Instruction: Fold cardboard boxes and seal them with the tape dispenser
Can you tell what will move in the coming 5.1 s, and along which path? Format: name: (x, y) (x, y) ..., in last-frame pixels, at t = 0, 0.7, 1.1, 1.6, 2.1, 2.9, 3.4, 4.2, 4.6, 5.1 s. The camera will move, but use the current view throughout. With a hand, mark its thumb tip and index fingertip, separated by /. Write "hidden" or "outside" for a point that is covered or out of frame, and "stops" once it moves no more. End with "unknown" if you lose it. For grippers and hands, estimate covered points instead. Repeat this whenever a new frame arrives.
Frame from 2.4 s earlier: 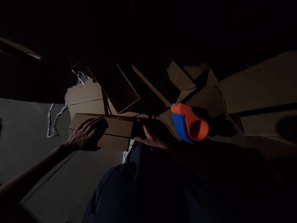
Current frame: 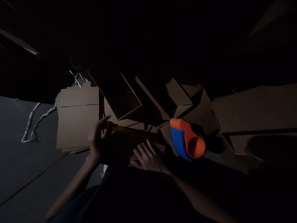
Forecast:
long narrow cardboard box with folded flaps: (130, 147) (130, 152) (128, 154) (130, 153) (129, 150) (138, 155) (131, 152) (123, 119) (119, 118) (120, 117)
open brown cardboard box: (118, 96) (121, 97) (95, 86) (196, 69) (189, 74) stops
left hand: (111, 127)/(111, 117) (118, 100)/(114, 108) (79, 108)/(83, 113) (258, 91)/(227, 101) (94, 120)/(101, 117) (116, 143)/(108, 126) (101, 135)/(101, 125) (92, 108)/(91, 104) (117, 128)/(117, 114) (127, 133)/(125, 118)

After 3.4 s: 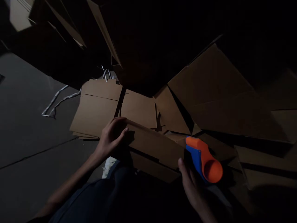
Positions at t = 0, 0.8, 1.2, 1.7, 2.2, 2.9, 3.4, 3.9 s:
long narrow cardboard box with folded flaps: (151, 152) (146, 120) (142, 118) (142, 118) (140, 117) (141, 117) (146, 128) (146, 127)
left hand: (127, 128)/(128, 120) (122, 102)/(120, 98) (139, 126)/(143, 114) (143, 134)/(149, 119) (142, 133)/(150, 121) (144, 133)/(152, 120) (143, 136)/(142, 116) (130, 125)/(119, 112)

